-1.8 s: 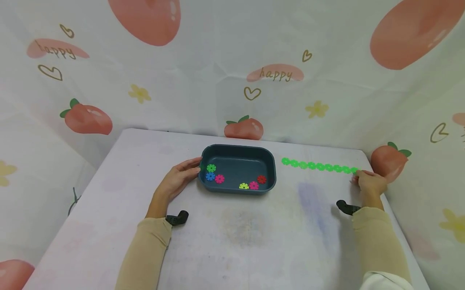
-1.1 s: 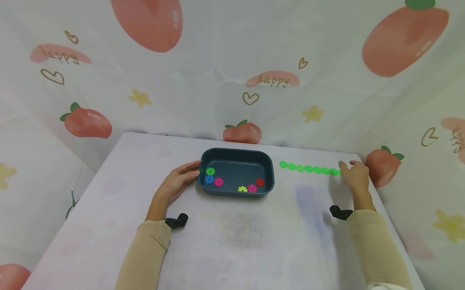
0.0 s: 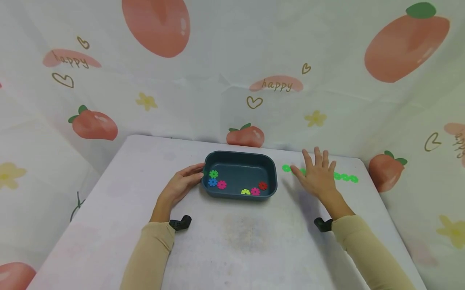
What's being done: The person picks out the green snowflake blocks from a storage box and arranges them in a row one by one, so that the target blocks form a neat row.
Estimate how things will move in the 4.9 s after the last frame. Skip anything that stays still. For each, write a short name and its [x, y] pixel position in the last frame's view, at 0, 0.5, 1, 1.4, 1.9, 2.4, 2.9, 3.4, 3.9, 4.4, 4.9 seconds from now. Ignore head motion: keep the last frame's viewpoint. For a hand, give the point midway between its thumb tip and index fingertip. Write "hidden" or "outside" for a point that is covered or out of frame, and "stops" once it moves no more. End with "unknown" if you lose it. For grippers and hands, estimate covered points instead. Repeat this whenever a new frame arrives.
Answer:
right hand: [298, 159] [282, 161] unknown

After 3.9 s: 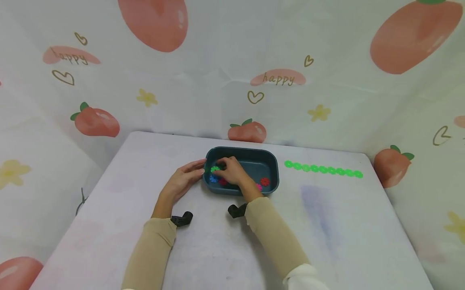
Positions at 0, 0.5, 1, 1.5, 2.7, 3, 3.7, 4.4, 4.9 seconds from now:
green snowflake block: [215, 170] [215, 171] [215, 173] [217, 167] [230, 154] [233, 152] [249, 151] [270, 155] [285, 157]
right hand: [212, 168] [212, 171] [214, 173] [216, 168] [227, 155] [231, 152] [248, 150] [270, 153] [286, 155]

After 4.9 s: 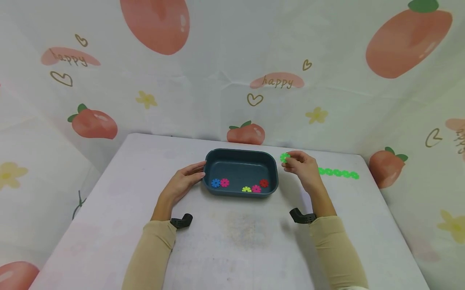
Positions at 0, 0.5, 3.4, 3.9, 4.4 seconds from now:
green snowflake block: [285, 158] [301, 164] hidden [364, 174] hidden
right hand: [285, 156] [302, 163] unknown

